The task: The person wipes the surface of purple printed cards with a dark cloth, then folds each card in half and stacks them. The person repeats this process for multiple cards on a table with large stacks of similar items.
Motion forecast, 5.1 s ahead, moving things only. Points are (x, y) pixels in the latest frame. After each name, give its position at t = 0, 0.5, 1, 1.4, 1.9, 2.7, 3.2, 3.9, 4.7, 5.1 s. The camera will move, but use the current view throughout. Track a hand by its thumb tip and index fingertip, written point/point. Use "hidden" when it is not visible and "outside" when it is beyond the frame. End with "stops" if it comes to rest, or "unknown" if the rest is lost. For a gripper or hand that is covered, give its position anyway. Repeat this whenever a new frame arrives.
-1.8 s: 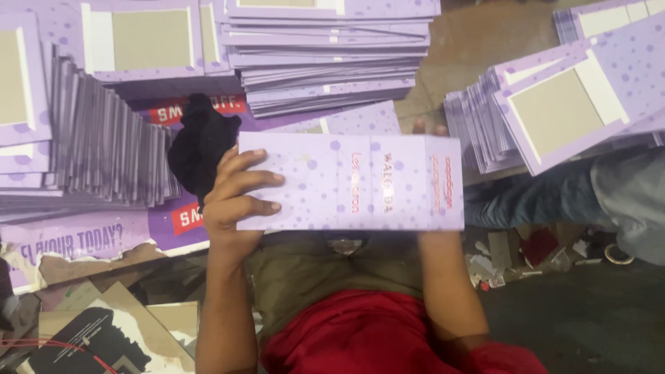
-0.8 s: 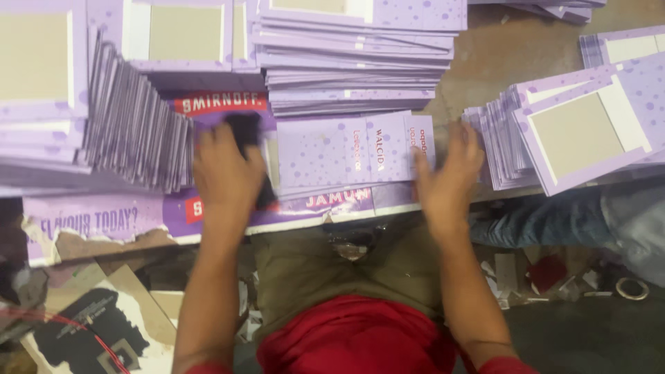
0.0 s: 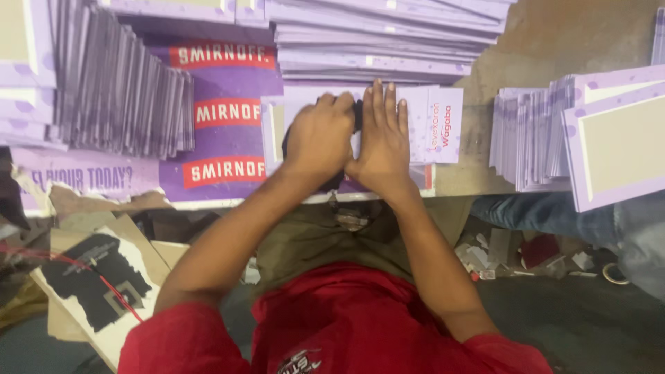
black cloth: (324, 143) (326, 135) (319, 143) (327, 124) (314, 122) (309, 121) (328, 147) (321, 127) (323, 140) (332, 136)
left hand: (343, 138)/(342, 123) (341, 127)/(340, 118) (334, 134)/(336, 120) (335, 109)/(340, 86) (332, 115)/(333, 107) (326, 105)/(328, 100) (336, 139)/(344, 126) (340, 107)/(344, 89) (334, 123)/(339, 107) (355, 116)/(358, 108)
right hand: (342, 145)/(372, 88) (341, 147)/(374, 90) (340, 151)/(374, 90) (346, 156)/(372, 92) (339, 157)/(377, 93) (339, 157)/(376, 92) (336, 157)/(374, 88) (343, 162)/(379, 91) stops

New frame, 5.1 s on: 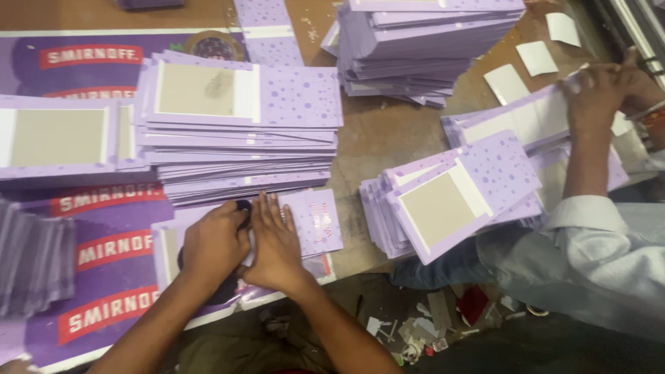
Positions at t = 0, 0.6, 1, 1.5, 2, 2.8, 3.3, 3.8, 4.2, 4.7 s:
purple printed card: (260, 231) (267, 227) (269, 222) (269, 219) (265, 219) (270, 222) (268, 221) (268, 218) (266, 217) (264, 213)
black cloth: (216, 249) (223, 247) (230, 252) (228, 252) (204, 265) (204, 253) (218, 266) (222, 253) (215, 272) (220, 265)
left hand: (242, 225)/(245, 217) (245, 226)/(249, 219) (253, 240)/(250, 229) (256, 232)/(255, 232) (246, 258)/(226, 245) (231, 232)/(229, 224) (243, 252)/(238, 242) (253, 248)/(251, 234) (243, 267)/(251, 258) (247, 253)/(248, 250)
right hand: (242, 267)/(260, 195) (239, 260)/(270, 183) (245, 266)/(265, 186) (246, 263)/(265, 185) (238, 267)/(267, 184) (233, 262)/(263, 190) (239, 259)/(257, 188) (248, 260)/(260, 183) (253, 266)/(258, 179) (252, 258)/(261, 174)

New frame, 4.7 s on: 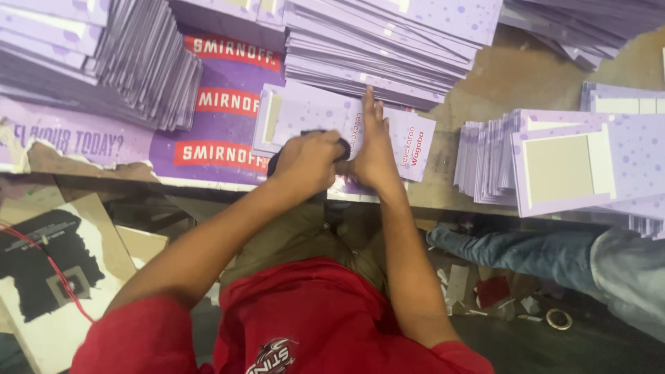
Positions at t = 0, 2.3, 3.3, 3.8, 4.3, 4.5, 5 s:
black cloth: (308, 164) (325, 178) (321, 178) (320, 177) (317, 169) (318, 174) (316, 131)
left hand: (335, 162)/(336, 159) (344, 178)/(345, 166) (337, 174)/(336, 162) (338, 173)/(339, 159) (338, 163)/(338, 148) (340, 164)/(337, 152) (336, 108)/(334, 106)
right hand: (334, 170)/(373, 88) outside outside unknown

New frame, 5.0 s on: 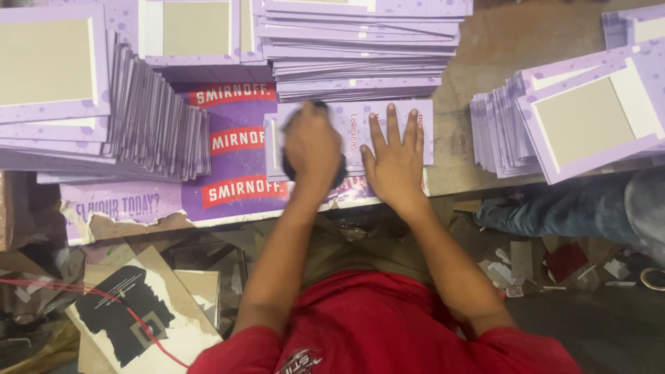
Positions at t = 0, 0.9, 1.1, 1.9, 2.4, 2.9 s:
black cloth: (314, 148) (255, 156) (279, 167) (284, 150) stops
left hand: (327, 122)/(325, 120) (260, 117)/(255, 109) (308, 149)/(310, 142) (310, 116)/(310, 117) (309, 120)/(310, 114) (307, 128)/(307, 118)
right hand: (364, 150)/(373, 117) (405, 143)/(421, 123) (402, 144)/(425, 120) (321, 165)/(331, 120) (323, 165)/(331, 124) (320, 170)/(331, 127)

